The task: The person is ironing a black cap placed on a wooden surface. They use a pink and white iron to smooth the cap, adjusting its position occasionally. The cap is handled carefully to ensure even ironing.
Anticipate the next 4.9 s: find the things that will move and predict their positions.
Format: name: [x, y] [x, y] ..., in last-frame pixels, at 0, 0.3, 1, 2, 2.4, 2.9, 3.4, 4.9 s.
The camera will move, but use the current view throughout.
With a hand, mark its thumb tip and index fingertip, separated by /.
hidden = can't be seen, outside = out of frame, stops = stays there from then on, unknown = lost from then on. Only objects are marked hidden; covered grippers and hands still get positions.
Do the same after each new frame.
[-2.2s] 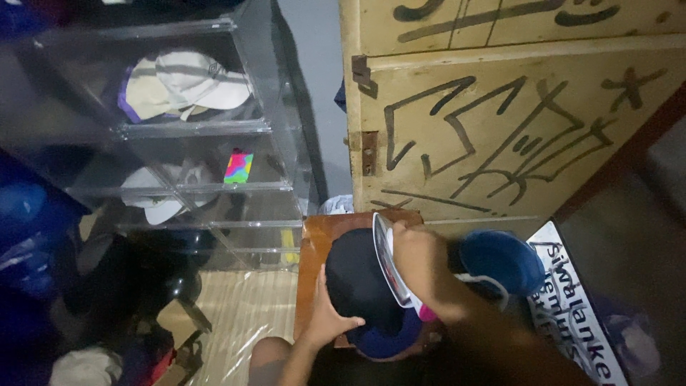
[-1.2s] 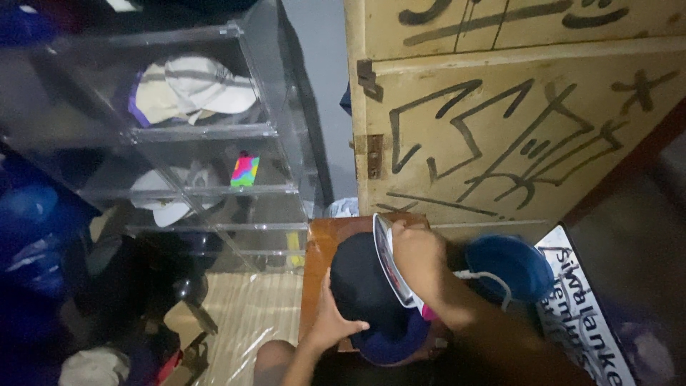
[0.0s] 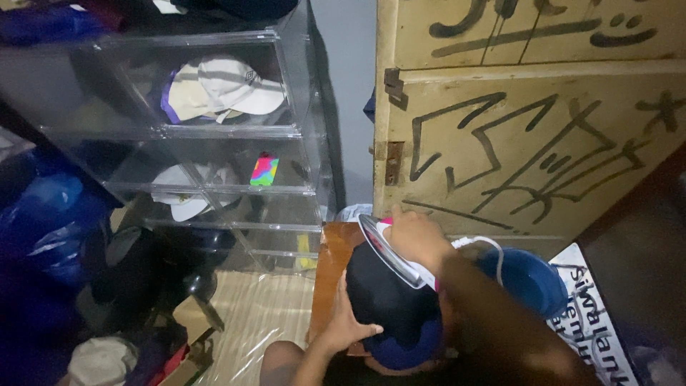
pink and white iron: [399, 251] [402, 254] [392, 252] [407, 265] [401, 256] [416, 277] [381, 239] [418, 259]
black pressing cloth: [387, 292] [387, 294] [382, 295] [377, 292] [380, 291] [373, 288] [382, 292] [389, 293]
right hand: [392, 229]/[397, 221] [395, 232]/[391, 224] [379, 229]/[396, 229] [397, 242]/[411, 239] [393, 234]/[403, 228] [404, 254]/[423, 250] [368, 222]/[386, 225] [406, 233]/[424, 231]

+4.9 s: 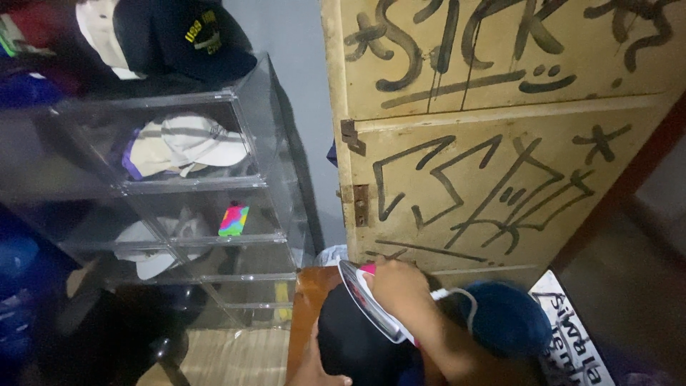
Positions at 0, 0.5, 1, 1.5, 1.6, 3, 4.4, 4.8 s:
pink and white iron: [378, 300] [394, 327] [351, 290] [356, 293] [336, 291] [359, 291] [344, 289] [342, 291]
navy blue cap: [378, 362] [377, 364] [375, 366] [367, 371] [367, 372] [368, 373] [370, 369] [375, 369]
right hand: [364, 275]/[383, 271] [383, 305]/[401, 299] [333, 265]/[357, 264] [338, 272]/[366, 276] [318, 274]/[345, 273] [338, 285]/[356, 268] [325, 287]/[345, 270] [322, 291]/[342, 270]

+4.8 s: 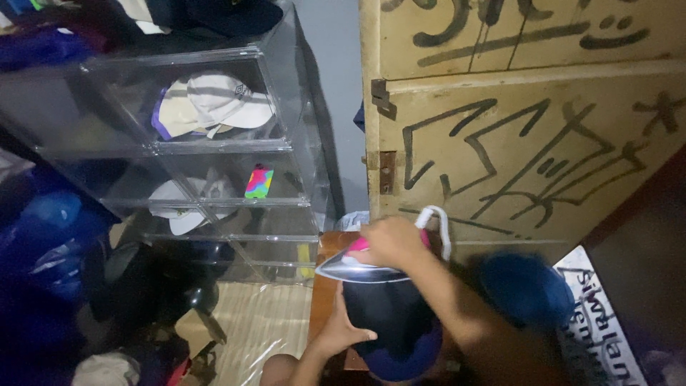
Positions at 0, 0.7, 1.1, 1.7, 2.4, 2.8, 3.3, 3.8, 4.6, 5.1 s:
pink and white iron: [370, 259] [391, 256] [337, 267] [417, 287] [416, 287] [393, 252] [449, 287] [411, 316] [437, 291] [401, 320]
black pressing cloth: [387, 307] [388, 305] [376, 309] [385, 307] [383, 302] [385, 300] [384, 293] stops
left hand: [376, 335]/[339, 281] [374, 333]/[341, 277] [370, 333]/[338, 282] [378, 339]/[345, 282] [375, 335]/[342, 280] [373, 330]/[340, 282] [364, 346]/[346, 312] [370, 360]/[347, 315] stops
right hand: [349, 259]/[370, 238] [369, 250]/[393, 236] [317, 267]/[332, 248] [405, 265]/[426, 267] [407, 260]/[426, 263] [380, 227]/[397, 227] [443, 272]/[457, 275] [398, 325]/[422, 309] [427, 290]/[436, 264] [399, 327]/[410, 307]

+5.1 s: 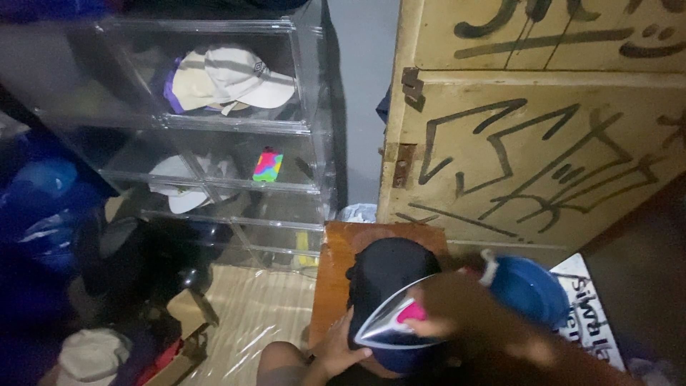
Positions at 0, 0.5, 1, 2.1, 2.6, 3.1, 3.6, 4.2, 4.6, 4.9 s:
pink and white iron: [414, 318] [451, 294] [448, 287] [427, 310] [417, 313] [475, 302] [416, 246] [417, 252] [432, 271] [421, 256]
left hand: [370, 352]/[352, 308] [372, 357]/[354, 307] [372, 355]/[353, 304] [374, 354]/[354, 305] [372, 356]/[354, 307] [372, 354]/[354, 305] [371, 348]/[351, 304] [373, 348]/[354, 304] [374, 353]/[346, 298] [390, 331]/[351, 279]
right hand: [412, 326]/[424, 306] [441, 294]/[473, 286] [447, 287]/[460, 269] [421, 314]/[440, 301] [408, 325]/[429, 305] [462, 279]/[494, 302] [413, 226]/[425, 218] [413, 234]/[426, 226] [430, 249]/[434, 245] [421, 237]/[431, 236]

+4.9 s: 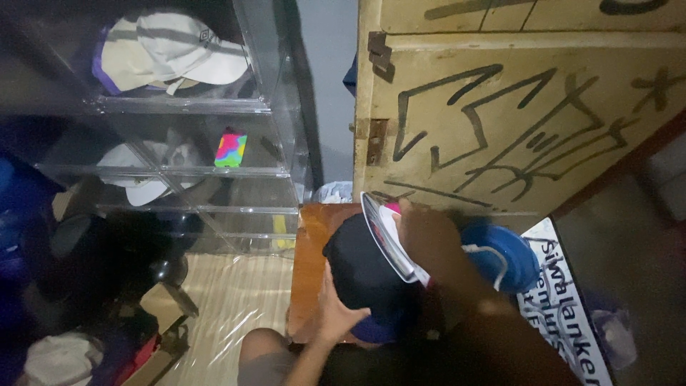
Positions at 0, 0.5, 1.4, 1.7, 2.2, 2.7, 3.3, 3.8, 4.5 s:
pink and white iron: [396, 237] [391, 225] [397, 246] [383, 221] [383, 215] [400, 246] [399, 250] [391, 239] [397, 238]
navy blue cap: [378, 298] [370, 287] stops
left hand: [369, 311]/[327, 263] [334, 293]/[322, 263] [334, 305]/[325, 277] [333, 303]/[320, 281] [332, 305]/[327, 277] stops
right hand: [395, 217]/[405, 215] [387, 200]/[399, 200] [399, 225]/[401, 225] [380, 199]/[392, 197] [379, 190]/[391, 189] [401, 227]/[407, 227] [401, 229]/[407, 233] [389, 217]/[398, 218] [399, 218]/[407, 216]

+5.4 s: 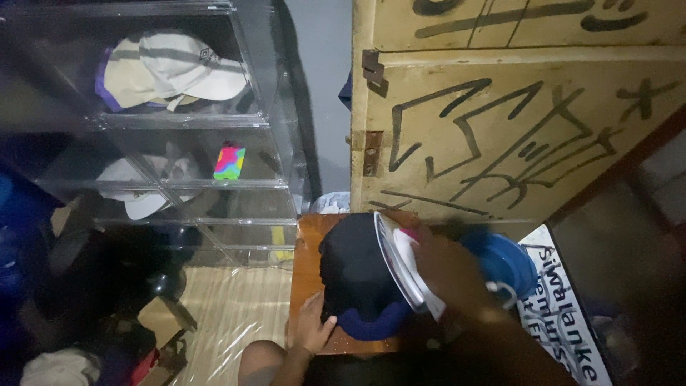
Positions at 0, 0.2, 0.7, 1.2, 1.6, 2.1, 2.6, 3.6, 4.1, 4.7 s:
pink and white iron: [409, 263] [406, 244] [446, 268] [454, 257] [459, 273] [462, 298] [459, 226] [436, 230] [436, 249] [436, 249]
black pressing cloth: [360, 268] [360, 268] [368, 260] [371, 258] [371, 258] [367, 255] [364, 251] [353, 246] [353, 237] [373, 241]
navy blue cap: [368, 298] [368, 298] [368, 298] [368, 298] [368, 298] [378, 284] [387, 278] [379, 274] [375, 279] [375, 279]
left hand: [335, 315]/[331, 287] [338, 312]/[328, 286] [376, 237]/[357, 208] [383, 234]/[358, 208] [383, 234]/[358, 207] [379, 229]/[350, 209] [375, 247]/[335, 220] [369, 294]/[323, 261] [325, 286]/[328, 272] [341, 293]/[338, 278]
right hand: [415, 248]/[414, 236] [397, 215]/[405, 211] [435, 231]/[434, 225] [429, 233]/[428, 235] [430, 248]/[431, 247] [429, 263]/[429, 259] [439, 217]/[450, 213] [407, 255]/[423, 237] [401, 260]/[404, 251] [447, 241]/[443, 229]

